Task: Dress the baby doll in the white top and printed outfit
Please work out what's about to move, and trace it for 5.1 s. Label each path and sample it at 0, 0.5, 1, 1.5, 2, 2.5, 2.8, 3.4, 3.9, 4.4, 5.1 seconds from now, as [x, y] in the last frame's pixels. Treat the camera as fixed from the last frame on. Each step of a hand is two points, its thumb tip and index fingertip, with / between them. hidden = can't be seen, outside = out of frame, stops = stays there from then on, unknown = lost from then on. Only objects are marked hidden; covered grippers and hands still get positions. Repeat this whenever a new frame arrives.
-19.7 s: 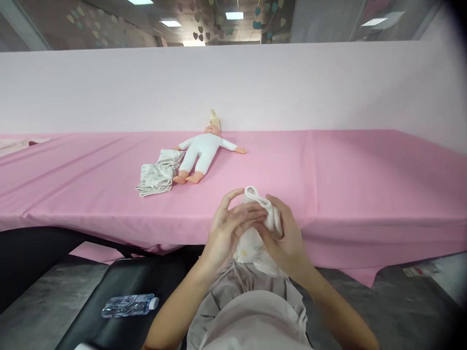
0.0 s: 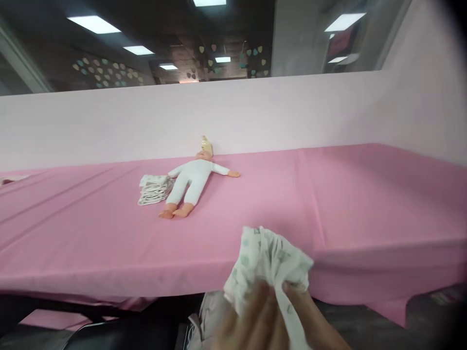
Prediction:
white baby top with small print: [285, 267] [311, 194] [303, 199] [241, 171] [233, 165] [226, 166] [226, 167] [222, 164] [216, 170] [212, 170] [240, 199]
green-printed baby pants: [250, 264] [303, 213] [296, 196] stops
left hand: [257, 319]/[263, 295] outside outside [244, 162]/[237, 148] [217, 133]/[216, 152] [217, 142]/[218, 155] [221, 153]/[225, 148] [201, 146]/[202, 142] [182, 140]/[176, 152] [152, 131]/[161, 141] [212, 175]/[212, 174]

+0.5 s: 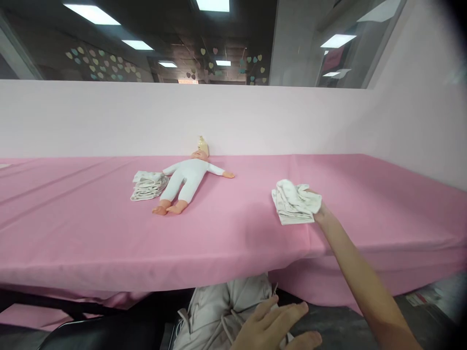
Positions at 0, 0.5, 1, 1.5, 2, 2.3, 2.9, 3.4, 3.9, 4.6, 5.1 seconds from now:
white baby top with small print: [301, 196] [293, 201] [237, 170] [230, 164] [222, 166] [222, 167] [219, 164] [213, 169] [209, 168] [234, 199] [237, 203]
green-printed baby pants: [292, 213] [286, 197] stops
left hand: outside/[316, 339] outside [240, 162]/[235, 149] [217, 135]/[214, 152] [215, 143]/[215, 156] [219, 154]/[223, 149] [200, 146]/[201, 142] [183, 138]/[176, 149] [154, 128]/[161, 138] [208, 175]/[208, 174] [220, 182]/[219, 186]
right hand: [303, 193]/[299, 195] [297, 203]/[298, 204] [235, 147]/[239, 141] [225, 140]/[227, 136] [223, 148]/[220, 151] [225, 151]/[222, 149] [252, 142]/[245, 136] [255, 146]/[248, 142] [263, 138]/[265, 136] [261, 173]/[261, 170] [260, 178]/[257, 179]

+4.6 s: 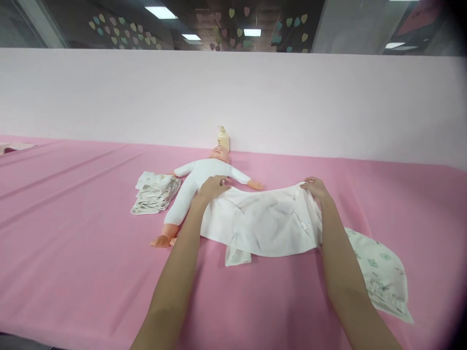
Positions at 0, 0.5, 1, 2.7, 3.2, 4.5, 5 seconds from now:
baby doll in white bodysuit: [201, 175] [201, 175] [201, 175] [238, 163] [272, 199] stops
white baby top with small print: [261, 222] [263, 224] [267, 213] [271, 211] [271, 211] [237, 211] [231, 205]
left hand: [230, 186]/[230, 183] [246, 197]/[243, 200] [252, 198]/[247, 194] unknown
right hand: [301, 186]/[301, 182] [297, 192]/[292, 192] unknown

